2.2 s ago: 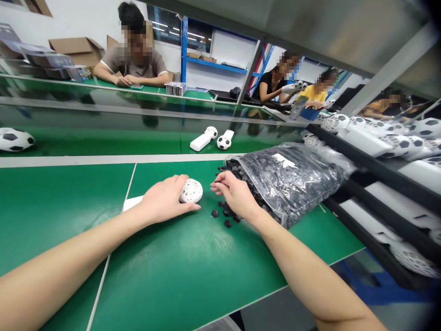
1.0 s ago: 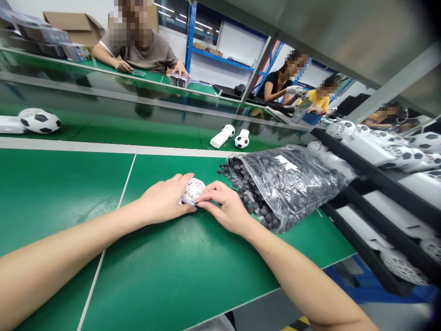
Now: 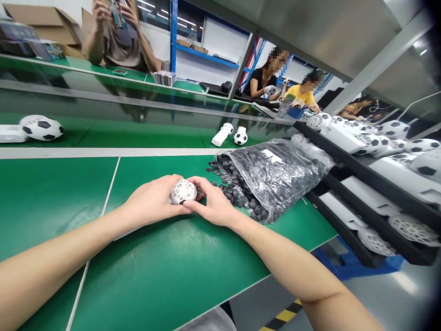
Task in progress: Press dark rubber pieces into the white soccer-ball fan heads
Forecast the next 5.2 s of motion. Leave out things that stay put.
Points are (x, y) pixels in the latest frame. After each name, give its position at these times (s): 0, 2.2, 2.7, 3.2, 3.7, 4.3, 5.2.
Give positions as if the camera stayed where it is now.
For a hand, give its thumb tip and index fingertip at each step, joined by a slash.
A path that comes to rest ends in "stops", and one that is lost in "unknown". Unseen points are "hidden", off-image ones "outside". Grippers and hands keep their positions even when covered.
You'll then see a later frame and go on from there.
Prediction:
black rubber pentagon piece: hidden hidden (203, 182) (201, 186) (199, 190) (187, 200) hidden
right hand: (185, 204)/(185, 183) (221, 193)/(215, 181) (207, 184)/(201, 183) (206, 178)/(203, 178) (200, 189)/(198, 188) (188, 201)/(191, 201) (203, 198)/(206, 190)

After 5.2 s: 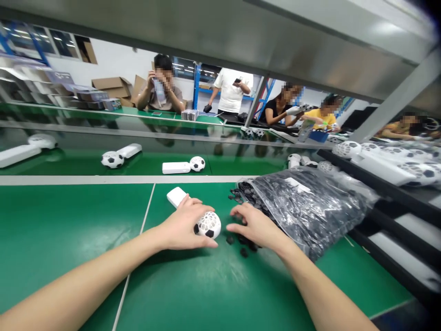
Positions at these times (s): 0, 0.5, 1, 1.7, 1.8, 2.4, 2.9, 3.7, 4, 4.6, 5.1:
white soccer-ball handheld fan: (208, 225) (210, 233) (209, 229) (210, 228) (211, 228) (211, 226) (200, 210) (206, 223) (208, 226) (205, 224) (159, 143)
black rubber pentagon piece: hidden (233, 227) (221, 225) (220, 230) (216, 234) (213, 232) hidden hidden hidden hidden hidden
black rubber pentagon piece: hidden hidden hidden hidden hidden hidden (220, 223) (215, 228) (211, 234) hidden hidden
left hand: (216, 247)/(216, 215) (210, 250)/(219, 220) (200, 244)/(220, 223) (218, 246)/(220, 219) (219, 245)/(219, 221) (216, 239)/(219, 222) (201, 217)/(203, 201) (203, 235)/(213, 215) (210, 240)/(214, 222) (208, 237)/(216, 223) (162, 156)/(157, 151)
right hand: (228, 228)/(230, 219) (234, 225)/(232, 228) (225, 225)/(222, 228) (222, 230)/(220, 230) (219, 232)/(217, 234) (212, 234)/(220, 230) (222, 227)/(218, 226) (219, 230)/(216, 232) (214, 232)/(214, 233) (210, 231)/(214, 228) (247, 219)/(239, 212)

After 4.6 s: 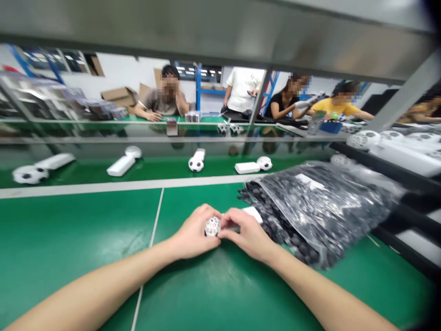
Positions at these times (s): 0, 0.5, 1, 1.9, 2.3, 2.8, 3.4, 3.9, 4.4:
white soccer-ball handheld fan: (213, 226) (163, 148) (178, 159) stops
white soccer-ball handheld fan: (132, 154) (132, 154) (146, 151) (209, 223) (217, 224) (217, 223) (219, 224) (222, 228) (221, 231)
black rubber pentagon piece: hidden hidden hidden (240, 216) (237, 215) (219, 233) (216, 233) hidden hidden
left hand: (217, 239)/(224, 224) (167, 160)/(163, 155) (145, 158)/(137, 160) (181, 255)/(190, 224) (221, 240)/(219, 204) (224, 243)/(219, 206) (224, 239)/(222, 212) (222, 242)/(220, 211) (200, 234)/(223, 213)
right hand: (218, 232)/(222, 229) (256, 218)/(247, 211) (264, 216)/(253, 213) (240, 216)/(239, 219) (239, 214)/(236, 217) (221, 233)/(221, 234) (220, 234)/(221, 215) (240, 208)/(241, 207) (255, 209)/(256, 208)

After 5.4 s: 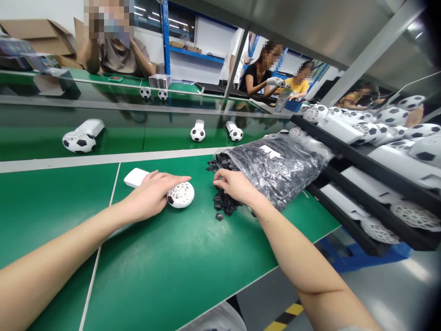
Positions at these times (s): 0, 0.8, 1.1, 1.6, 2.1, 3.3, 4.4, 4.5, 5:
black rubber pentagon piece: (216, 181) (202, 187) (201, 187) (184, 202) (184, 201) hidden hidden hidden hidden
black rubber pentagon piece: hidden hidden hidden hidden hidden (208, 184) (189, 204) stops
left hand: (164, 194)/(189, 179) (162, 195)/(189, 179) (162, 195)/(189, 179) (194, 208)/(187, 181) (193, 207)/(187, 185) (183, 215)/(195, 189) (196, 209)/(194, 189) (195, 209)/(194, 190) (190, 207)/(193, 191)
right hand: (215, 183)/(215, 184) (205, 190)/(201, 187) (203, 187)/(201, 188) (187, 202)/(185, 203) (185, 202)/(185, 185) (210, 186)/(207, 184) (189, 205)/(193, 188) (189, 204)/(192, 187) (189, 197)/(188, 186)

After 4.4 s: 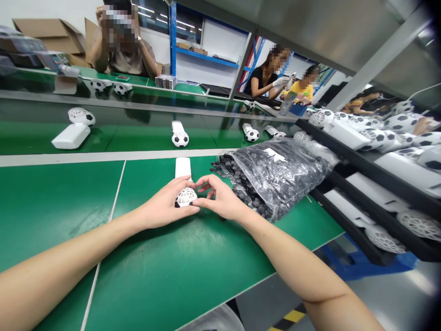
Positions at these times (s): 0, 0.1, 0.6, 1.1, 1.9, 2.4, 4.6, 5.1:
white soccer-ball handheld fan: (186, 198) (186, 198) (185, 197) (196, 204) (184, 195) (181, 197) hidden (140, 138)
black rubber pentagon piece: hidden hidden hidden hidden (213, 175) (193, 197) hidden hidden
left hand: (199, 209)/(198, 189) (199, 209)/(197, 190) (194, 207)/(197, 191) (201, 225)/(201, 198) (179, 212)/(192, 186) (180, 209)/(193, 191) unknown
right hand: (192, 204)/(197, 188) (192, 203)/(196, 187) (192, 197)/(192, 186) (219, 178)/(215, 179) (216, 177)/(210, 175) (196, 199)/(194, 197) (210, 183)/(215, 180) (215, 185)/(213, 187)

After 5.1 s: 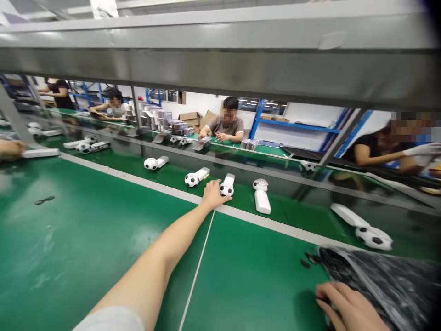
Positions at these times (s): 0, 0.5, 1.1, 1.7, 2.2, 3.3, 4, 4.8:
white soccer-ball handheld fan: (226, 189) (245, 194) stops
white soccer-ball handheld fan: (152, 164) (152, 164) (174, 167) (209, 216) (297, 290) (311, 304) (314, 306) (320, 312)
black rubber pentagon piece: (319, 298) (307, 293) (293, 286) (296, 289) (306, 287) (286, 304) (284, 304) hidden
left hand: (230, 195)/(220, 181) (217, 181)/(211, 172) (173, 172)/(167, 164) (189, 222)/(193, 207) (259, 297)/(251, 257) (296, 322)/(290, 272) (298, 321)/(291, 275) (291, 317)/(290, 270)

